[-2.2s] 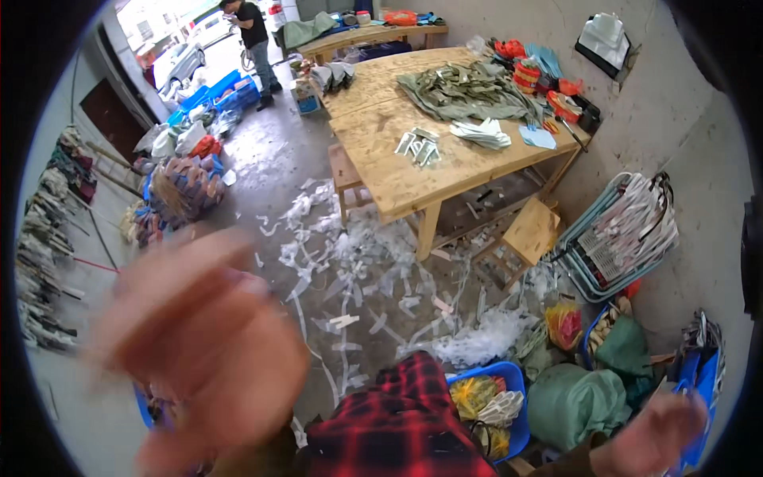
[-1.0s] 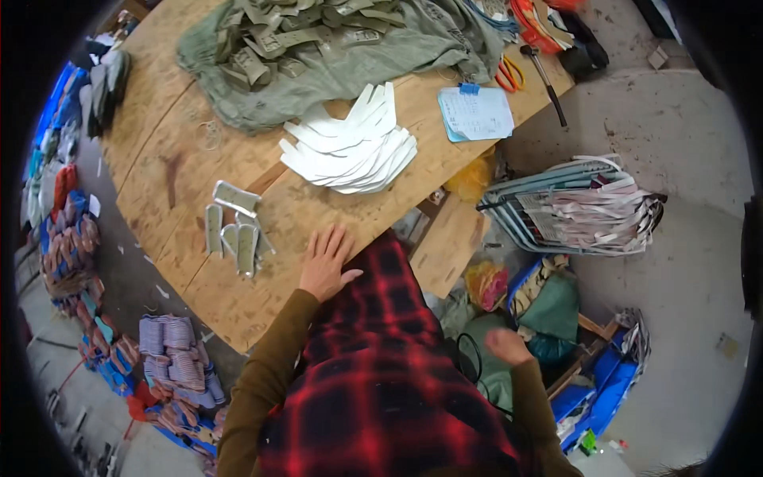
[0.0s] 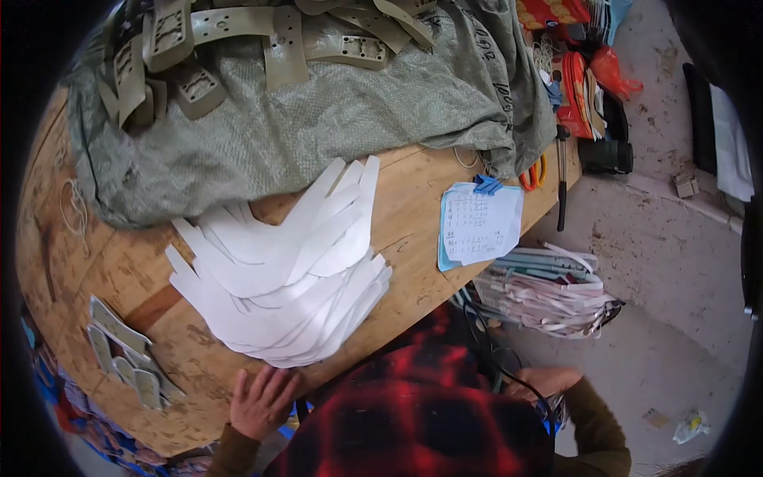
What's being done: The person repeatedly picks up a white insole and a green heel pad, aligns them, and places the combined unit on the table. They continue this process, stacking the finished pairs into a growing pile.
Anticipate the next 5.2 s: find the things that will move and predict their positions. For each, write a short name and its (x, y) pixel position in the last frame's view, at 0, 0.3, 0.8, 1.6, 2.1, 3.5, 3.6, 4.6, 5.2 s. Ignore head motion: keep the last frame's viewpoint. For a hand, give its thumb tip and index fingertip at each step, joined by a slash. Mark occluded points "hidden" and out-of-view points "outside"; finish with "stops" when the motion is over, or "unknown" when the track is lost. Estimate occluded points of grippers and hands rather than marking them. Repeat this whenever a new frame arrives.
white V-shaped insole piece: hidden hidden hidden (305, 325) (271, 280) (311, 412) (308, 414) (363, 413) (368, 419)
olive green heel pad: hidden hidden hidden hidden hidden (266, 17) (308, 40) (416, 370) (409, 360)
left hand: (288, 398)/(294, 375) (292, 391)/(276, 365) (450, 379)/(465, 371) (339, 371)/(296, 376) (341, 331)/(283, 327) (270, 414)/(263, 379) (270, 416)/(263, 378) (351, 397)/(360, 356) (351, 388)/(364, 347)
right hand: (509, 396)/(510, 402) (504, 345)/(487, 355) (632, 343)/(628, 344) (373, 306)/(359, 287) (282, 254)/(269, 250) (289, 46)/(266, 27) (343, 54)/(308, 23) (410, 381)/(406, 370) (406, 384)/(399, 378)

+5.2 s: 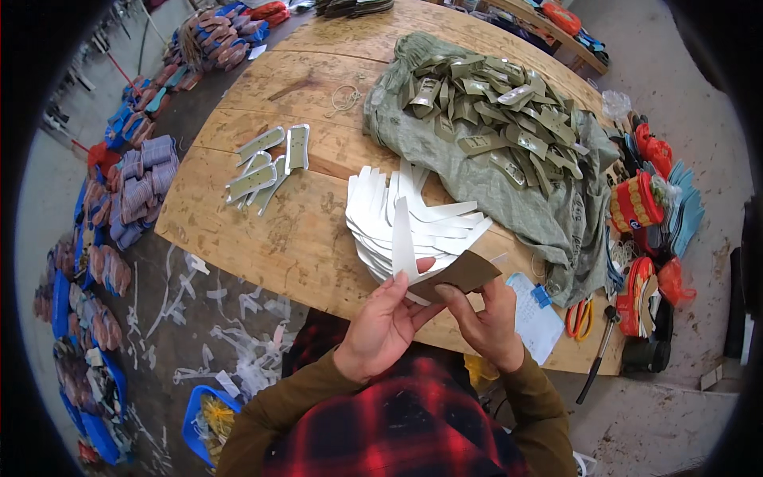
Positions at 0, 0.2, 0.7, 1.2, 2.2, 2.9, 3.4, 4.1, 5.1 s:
white V-shaped insole piece: (407, 270) (406, 270) (412, 261) (432, 294) (432, 262) (424, 262) (425, 271) (415, 278) (421, 298)
olive green heel pad: (455, 275) (453, 277) (441, 311) (438, 308) (440, 286) (438, 280) (427, 275) (406, 294) (432, 291)
left hand: (400, 273)/(430, 263) (399, 272)/(430, 262) (406, 270)/(404, 273) (417, 302)/(430, 281) (427, 274)/(429, 272) (425, 289)/(422, 294) (400, 284)/(417, 253) (393, 307)/(389, 298) (409, 293)/(411, 280)
right hand: (439, 292)/(448, 265) (438, 292)/(446, 267) (447, 318)/(453, 302) (439, 317)/(445, 292) (424, 313)/(429, 281) (425, 305)/(430, 276) (439, 292)/(450, 244) (435, 280)/(419, 273) (461, 293)/(441, 282)

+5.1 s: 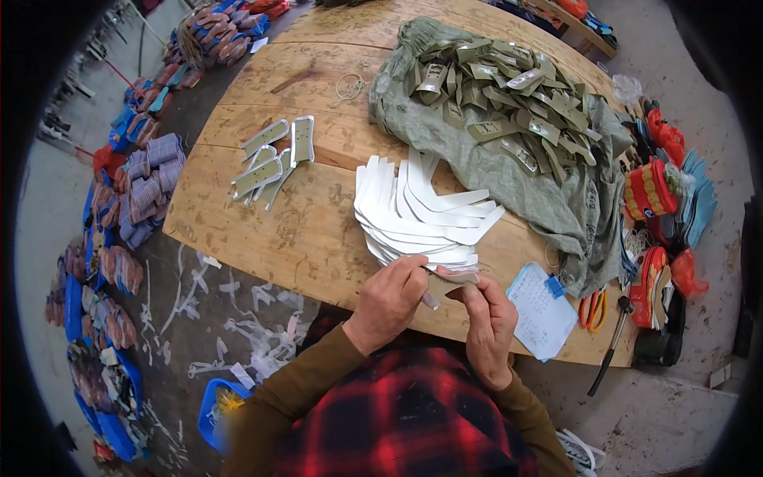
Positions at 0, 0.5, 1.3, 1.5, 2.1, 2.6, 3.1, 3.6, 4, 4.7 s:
white V-shaped insole piece: (432, 292) (425, 331) (428, 324) (434, 310) (434, 330) (430, 318) (454, 271) (442, 270) (432, 260) (436, 256)
olive green heel pad: (444, 284) (428, 287) (424, 289) (448, 304) (440, 318) (441, 305) (467, 283) (443, 256) (445, 270) (442, 273)
left hand: (420, 286)/(422, 273) (434, 299)/(433, 280) (411, 243)/(420, 246) (420, 275)/(418, 254) (416, 294)/(408, 292) (414, 307)/(411, 298) (450, 293)/(455, 297) (419, 251)/(445, 275) (437, 280)/(452, 292) (423, 278)/(443, 294)
right hand: (473, 286)/(452, 276) (446, 278)/(438, 284) (425, 278)/(431, 287) (439, 301)/(449, 303) (445, 300)/(448, 291) (447, 275)/(460, 276) (477, 241)/(467, 249) (450, 249)/(445, 203) (455, 234)/(449, 232) (460, 240)/(445, 247)

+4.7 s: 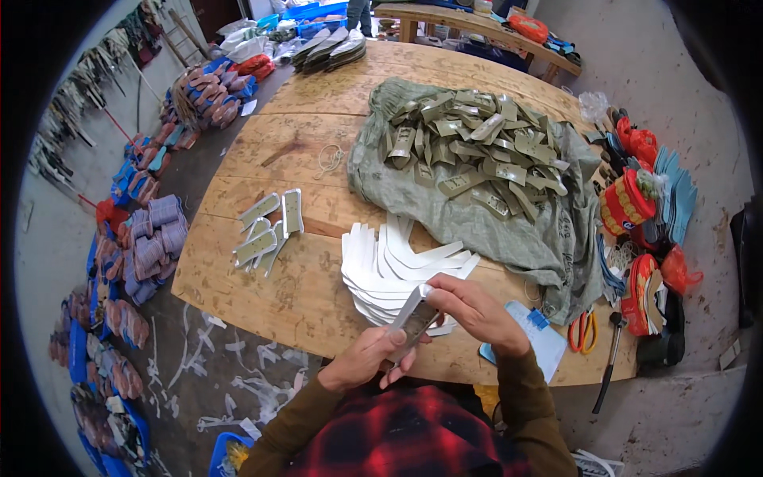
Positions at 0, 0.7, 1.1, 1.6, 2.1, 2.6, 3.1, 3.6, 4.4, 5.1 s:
white V-shaped insole piece: (409, 309) (388, 314) (295, 222) (270, 201) (275, 211) stops
olive green heel pad: (416, 323) (398, 317) (296, 226) (270, 204) (276, 214) stops
white V-shaped insole piece: (411, 259) (411, 259) (411, 259) (403, 257) (396, 251) (387, 249) (384, 247) (369, 273) (393, 304) (389, 310)
olive green heel pad: (461, 182) (461, 182) (461, 182) (461, 182) (461, 182) (461, 182) (461, 182) (460, 194) (428, 332) (440, 308)
white V-shaped insole piece: hidden hidden hidden hidden (380, 235) (339, 256) stops
left hand: (402, 329)/(425, 341) (399, 329)/(405, 346) (310, 251)/(300, 227) (302, 235)/(296, 210) (406, 257)/(421, 260) (415, 295)/(409, 270) (396, 262)/(410, 260) (370, 264)/(383, 257) (381, 293)/(404, 279) (381, 303)/(410, 288)
right hand: (430, 293)/(421, 300) (400, 305)/(407, 291) (451, 270)/(444, 265) (414, 269)/(416, 262) (422, 273)/(420, 267) (418, 262)/(415, 253) (420, 267)/(410, 251) (454, 192)/(467, 189) (425, 346)/(439, 303) (432, 322)/(434, 300)

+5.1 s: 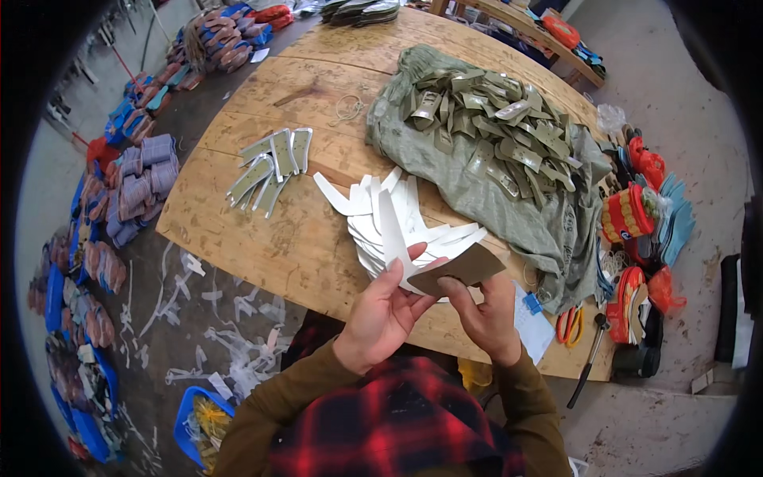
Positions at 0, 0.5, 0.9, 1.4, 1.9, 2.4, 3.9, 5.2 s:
white V-shaped insole piece: (403, 265) (404, 265) (406, 263) (418, 284) (423, 288) (417, 278) (407, 279) (414, 353)
olive green heel pad: (455, 271) (452, 273) (450, 273) (439, 308) (428, 302) (430, 288) (404, 304) (415, 316)
left hand: (392, 258)/(421, 247) (398, 263)/(425, 254) (401, 265)/(430, 256) (415, 280)/(412, 271) (410, 298)/(421, 278) (409, 288)/(421, 269) (402, 303)/(397, 296) (426, 315)/(426, 306)
right hand: (445, 284)/(450, 261) (438, 283)/(445, 263) (438, 284)/(445, 261) (441, 321)/(445, 295) (437, 309)/(436, 288) (427, 303)/(430, 281) (429, 278)/(419, 270) (437, 282)/(436, 301)

